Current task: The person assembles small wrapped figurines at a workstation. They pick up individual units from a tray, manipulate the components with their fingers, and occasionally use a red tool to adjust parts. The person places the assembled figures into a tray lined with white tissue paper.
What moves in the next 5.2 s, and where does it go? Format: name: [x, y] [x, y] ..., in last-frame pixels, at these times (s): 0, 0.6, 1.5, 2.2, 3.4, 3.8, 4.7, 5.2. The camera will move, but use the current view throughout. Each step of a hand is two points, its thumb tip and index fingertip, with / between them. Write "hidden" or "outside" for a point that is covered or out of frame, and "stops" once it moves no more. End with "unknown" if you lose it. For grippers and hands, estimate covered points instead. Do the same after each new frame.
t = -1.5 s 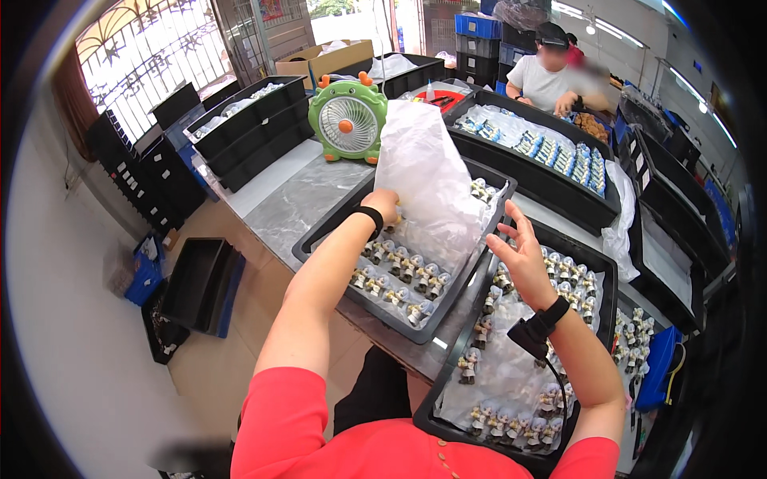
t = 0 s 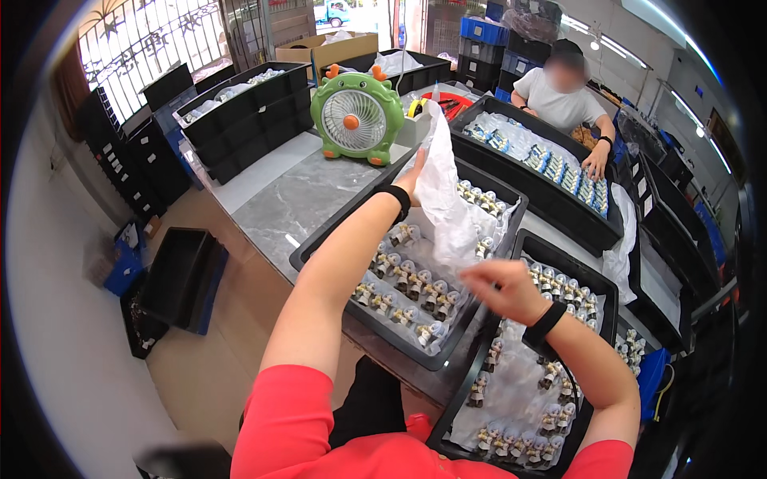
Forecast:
white tissue paper sheet: [446, 192] [460, 191] [473, 193] [475, 204] stops
small white and gold figurine: hidden [408, 233] [446, 206] [453, 211] stops
left hand: [447, 193]/[449, 166] [400, 240]/[401, 225] [439, 202]/[437, 198] [497, 313]/[503, 296] [542, 330]/[548, 310] [538, 324]/[548, 313] [538, 325]/[548, 313] [535, 323]/[541, 314]
right hand: [470, 284]/[466, 276] [476, 252]/[485, 227] [492, 240]/[505, 221] [535, 348]/[544, 327] [546, 351]/[575, 303] [533, 366]/[573, 301] [532, 366]/[570, 298] [535, 361]/[567, 297]

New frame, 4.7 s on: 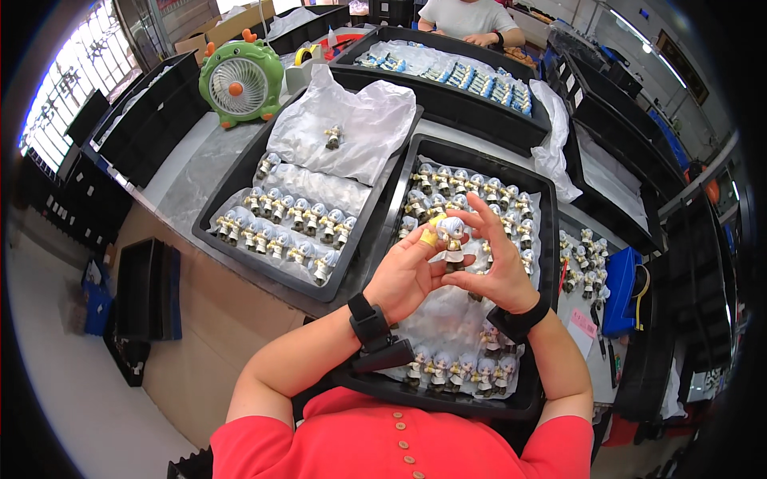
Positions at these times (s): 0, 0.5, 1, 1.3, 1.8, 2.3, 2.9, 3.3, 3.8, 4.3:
small white and gold figurine: [452, 242] [452, 240] [451, 250] [444, 262] [444, 256] [444, 260] [446, 258] [439, 251] [448, 245] [447, 241]
left hand: [438, 231]/[454, 218] [434, 230]/[448, 220] [435, 231]/[456, 224] [413, 217]/[466, 236] [438, 239]/[463, 231] [461, 274]/[467, 243] [461, 273]/[469, 243] [450, 249]/[465, 235] [425, 217]/[468, 221] [423, 218]/[467, 224]
right hand: [448, 281]/[471, 194] [450, 275]/[471, 194] [447, 281]/[475, 201] [436, 290]/[459, 212] [441, 278]/[453, 226] [458, 263]/[461, 228] [451, 267]/[458, 227] [441, 283]/[448, 224] [445, 284]/[455, 217] [449, 280]/[457, 230]

